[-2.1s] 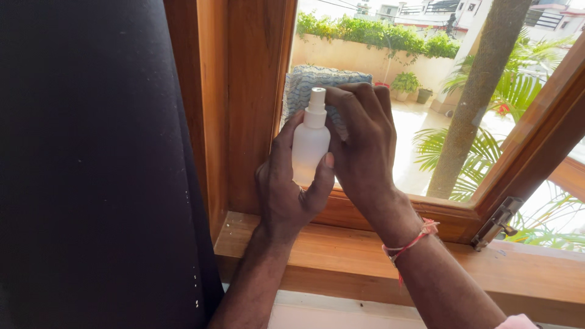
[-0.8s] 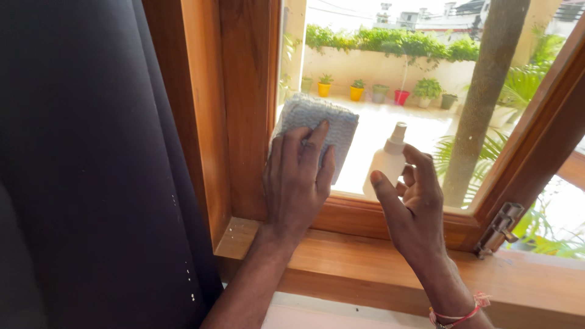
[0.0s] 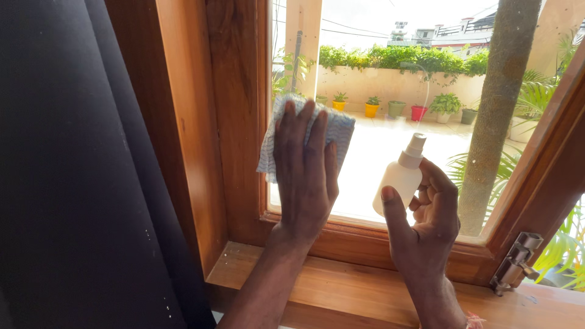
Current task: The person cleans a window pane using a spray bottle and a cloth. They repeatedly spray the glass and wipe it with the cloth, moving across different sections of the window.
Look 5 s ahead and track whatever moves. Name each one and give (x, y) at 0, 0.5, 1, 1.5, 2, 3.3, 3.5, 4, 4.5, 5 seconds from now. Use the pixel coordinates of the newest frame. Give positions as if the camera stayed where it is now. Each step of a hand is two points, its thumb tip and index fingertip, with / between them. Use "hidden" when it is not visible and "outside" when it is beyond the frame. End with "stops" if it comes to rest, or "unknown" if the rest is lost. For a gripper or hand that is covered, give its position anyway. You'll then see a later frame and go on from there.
small white spray bottle: (399, 179) (407, 184) (415, 199) (419, 205) (418, 205) (397, 209) (396, 211) (395, 214) (386, 216) (385, 217)
folded blue patterned cloth: (305, 142) (308, 140) (310, 123) (308, 127) (308, 146) (325, 144) (323, 156) (337, 159) (344, 160) (344, 162)
left hand: (332, 143)/(322, 111) (338, 146)/(322, 107) (339, 131)/(324, 87) (339, 138)/(323, 92) (362, 162)/(322, 112) (318, 155)/(322, 125) (310, 159)/(313, 129) (323, 160)/(327, 135) (328, 163)/(333, 137) (327, 164)/(333, 140)
right hand: (388, 192)/(421, 162) (411, 196)/(435, 153) (436, 190)/(444, 149) (405, 197)/(441, 153) (398, 197)/(438, 156) (380, 206)/(409, 155) (373, 210)/(403, 158) (383, 208)/(396, 156) (373, 210)/(383, 162) (373, 212)/(381, 165)

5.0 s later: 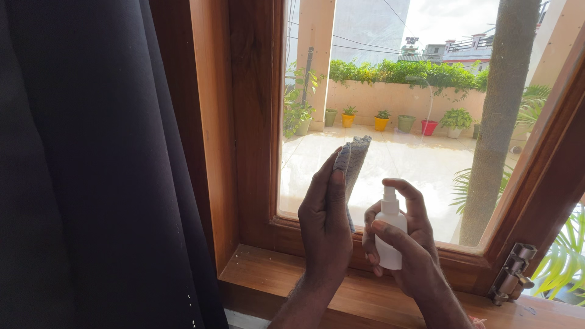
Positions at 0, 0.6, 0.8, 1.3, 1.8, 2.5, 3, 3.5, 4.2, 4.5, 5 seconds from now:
small white spray bottle: (389, 228) (394, 225) (395, 226) (397, 226) (384, 231) (389, 229) (396, 225) (384, 232) (397, 226) (401, 228) (407, 229)
folded blue patterned cloth: (351, 175) (353, 180) (352, 180) (352, 183) (335, 184) (346, 186) (344, 198) (331, 192) (326, 156) (323, 135) (330, 140)
left hand: (336, 177)/(342, 155) (340, 189)/(344, 163) (340, 191)/(342, 164) (340, 194)/(344, 166) (321, 187)/(323, 160) (339, 199)/(338, 169) (335, 209)/(337, 182) (317, 199)/(321, 172) (363, 181)/(362, 147) (355, 160)/(347, 120) (359, 161)/(353, 126)
right hand: (378, 224)/(386, 179) (380, 220)/(398, 176) (380, 220)/(399, 175) (381, 219)/(400, 178) (367, 230)/(379, 186) (372, 227)/(390, 181) (379, 221)/(402, 176) (367, 231)/(377, 187) (378, 224)/(403, 177) (382, 227)/(406, 178) (389, 227)/(417, 178)

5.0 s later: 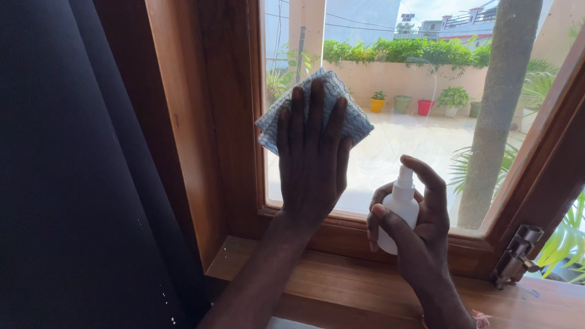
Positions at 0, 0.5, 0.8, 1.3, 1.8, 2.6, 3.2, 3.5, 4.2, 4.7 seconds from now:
small white spray bottle: (399, 211) (403, 210) (405, 210) (416, 208) (430, 205) (432, 205) (433, 206) (451, 214) (494, 212) (512, 216)
folded blue patterned cloth: (314, 120) (331, 148) (303, 116) (335, 139) (362, 160) (379, 162) (373, 138) (389, 166) (429, 149) (446, 151)
left hand: (347, 141)/(338, 103) (364, 173)/(349, 126) (336, 138)/(313, 93) (370, 164)/(354, 116) (395, 187)/(393, 140) (409, 194)/(419, 148) (405, 170)/(407, 125) (421, 194)/(435, 153) (460, 180)/(474, 136) (475, 184)/(500, 140)
right hand: (379, 210)/(408, 157) (384, 209)/(413, 156) (386, 208)/(417, 156) (400, 202)/(434, 152) (418, 198)/(461, 150) (420, 197)/(464, 151) (422, 198)/(465, 152) (443, 205)/(486, 158) (480, 202)/(536, 168) (505, 201)/(565, 176)

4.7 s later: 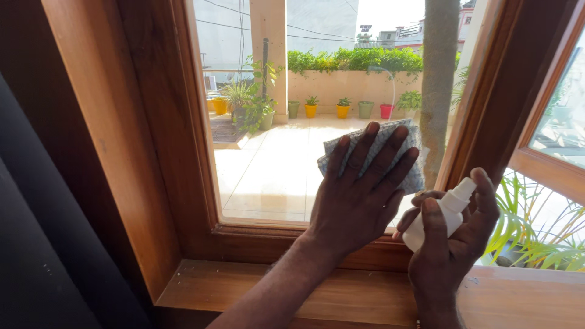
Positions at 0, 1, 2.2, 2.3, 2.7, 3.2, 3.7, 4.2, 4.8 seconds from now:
small white spray bottle: (437, 218) (440, 223) (438, 224) (440, 224) (440, 226) (440, 220) (462, 225) (465, 228) (460, 225)
folded blue patterned cloth: (373, 160) (383, 136) (394, 151) (399, 142) (372, 145) (391, 170) (381, 187) (385, 186) (375, 185)
left hand: (403, 190)/(417, 147) (402, 163)/(426, 123) (420, 179)/(438, 141) (420, 173)/(442, 135) (398, 179)/(413, 140) (426, 211)/(437, 165) (403, 213)/(427, 178) (407, 212)/(431, 178) (398, 221)/(420, 181)
right hand: (429, 204)/(476, 175) (457, 211)/(479, 177) (463, 215)/(478, 178) (466, 215)/(481, 179) (466, 215)/(479, 178) (464, 212)/(477, 179) (486, 215)/(515, 186) (487, 219)/(517, 190) (484, 215)/(512, 183)

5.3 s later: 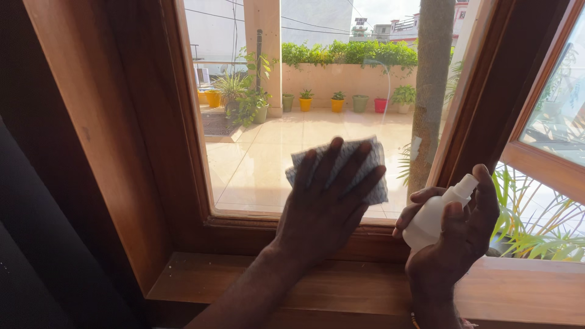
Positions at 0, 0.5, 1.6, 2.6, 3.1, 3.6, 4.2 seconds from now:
small white spray bottle: (437, 215) (426, 215) (423, 213) (425, 212) (419, 215) stops
folded blue patterned cloth: (338, 174) (313, 140) (294, 167) (290, 169) (255, 153) (259, 143) (247, 129)
left hand: (369, 204)/(383, 163) (347, 176)/(351, 132) (327, 191)/(327, 144) (325, 187)/(320, 143) (291, 162)/(255, 121) (297, 154)/(257, 113) (286, 139)/(246, 94)
right hand: (455, 203)/(478, 168) (443, 205)/(461, 173) (440, 202)/(458, 168) (441, 196)/(457, 166) (435, 200)/(452, 163) (430, 200)/(446, 161) (429, 199)/(442, 162)

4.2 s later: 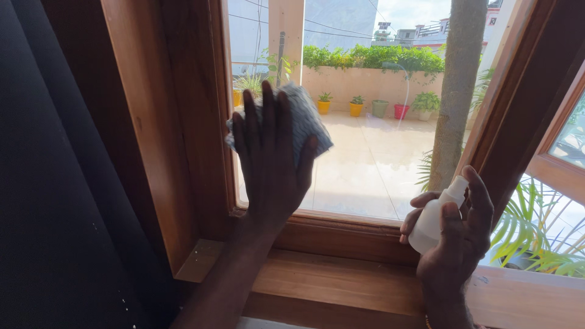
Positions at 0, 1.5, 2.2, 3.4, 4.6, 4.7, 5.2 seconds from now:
folded blue patterned cloth: (279, 128) (269, 125) (285, 143) (282, 142) (274, 149) (278, 158) (276, 147)
left hand: (313, 140)/(280, 96) (300, 147)/(279, 114) (315, 166)/(295, 122) (329, 181)/(290, 135) (296, 160)/(270, 122) (299, 168)/(275, 130) (298, 162)/(275, 120)

